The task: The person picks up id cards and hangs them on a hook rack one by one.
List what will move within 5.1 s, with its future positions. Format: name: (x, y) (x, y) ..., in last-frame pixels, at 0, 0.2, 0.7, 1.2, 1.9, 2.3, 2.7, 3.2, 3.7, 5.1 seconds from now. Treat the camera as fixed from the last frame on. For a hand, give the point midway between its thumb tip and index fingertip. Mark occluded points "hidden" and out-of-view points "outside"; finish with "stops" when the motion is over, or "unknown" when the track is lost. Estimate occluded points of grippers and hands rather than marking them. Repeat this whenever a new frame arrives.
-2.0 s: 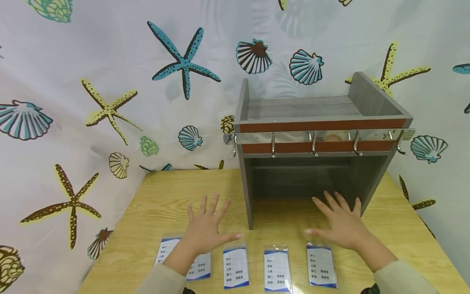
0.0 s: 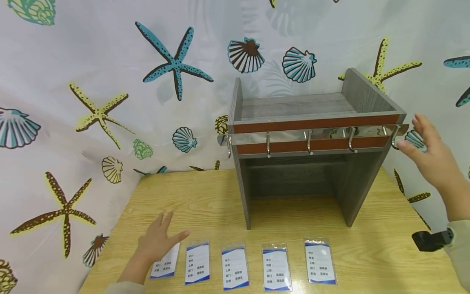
white and blue ID card: (166, 259) (166, 259) (166, 259) (166, 259) (166, 258) (166, 258) (166, 259) (169, 260) (171, 257) (185, 234)
left hand: (174, 212) (170, 215) (166, 221) (161, 234) (161, 241) (160, 243) (162, 245) (165, 244) (163, 240) (168, 213)
right hand: (378, 129) (374, 119) (361, 111) stops

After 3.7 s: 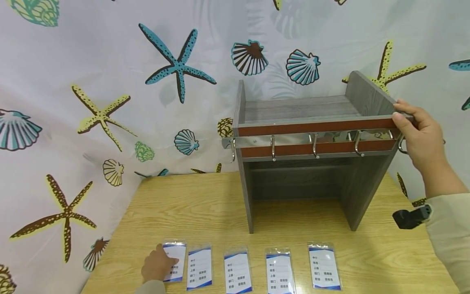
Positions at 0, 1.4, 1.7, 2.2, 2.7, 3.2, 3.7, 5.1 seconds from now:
white and blue ID card: (173, 261) (188, 238) (192, 232) (204, 218) (212, 212) (220, 207) (226, 199) (234, 188)
left hand: (164, 243) (170, 216) (174, 209) (186, 196) (193, 187) (200, 180) (205, 172) (216, 163)

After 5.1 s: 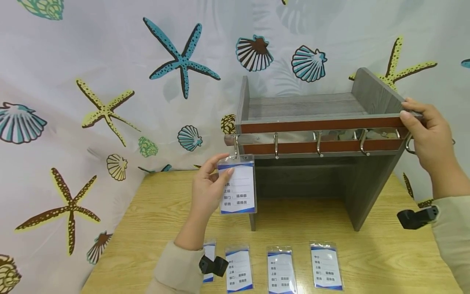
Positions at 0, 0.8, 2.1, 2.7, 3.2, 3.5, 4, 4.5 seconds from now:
white and blue ID card: (237, 185) (239, 178) (237, 174) stops
left hand: (220, 160) (220, 158) (202, 193) (200, 216) (194, 230) (195, 234) stops

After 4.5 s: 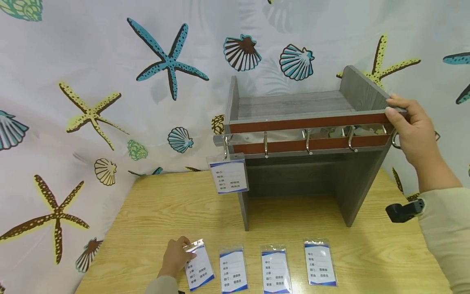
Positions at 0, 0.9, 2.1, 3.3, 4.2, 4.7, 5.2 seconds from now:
white and blue ID card: (198, 265) (197, 249) (225, 230) (264, 193) (274, 184) (273, 186) (266, 178)
left hand: (185, 239) (178, 221) (204, 204) (239, 169) (249, 156) stops

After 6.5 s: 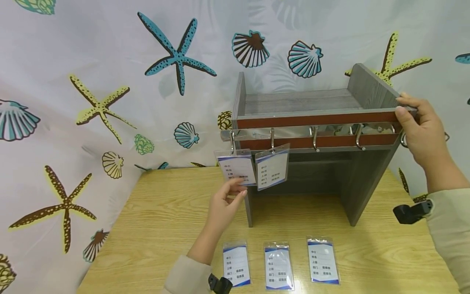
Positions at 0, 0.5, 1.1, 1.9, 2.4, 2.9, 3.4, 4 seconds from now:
white and blue ID card: (236, 265) (236, 265) (236, 265) (238, 264) (239, 263) (240, 258) (239, 250) (264, 234)
left hand: (233, 181) (227, 208) (221, 225) (221, 237) (220, 237) (218, 233) (220, 219) (240, 207)

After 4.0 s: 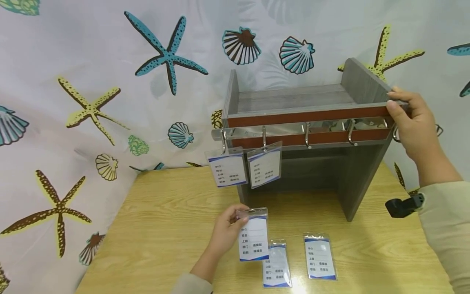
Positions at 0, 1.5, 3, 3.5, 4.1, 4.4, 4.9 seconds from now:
white and blue ID card: (253, 235) (306, 185) (308, 171) (307, 166) stops
left hand: (235, 206) (283, 159) (287, 148) (284, 146) (272, 166) (268, 182) (259, 207)

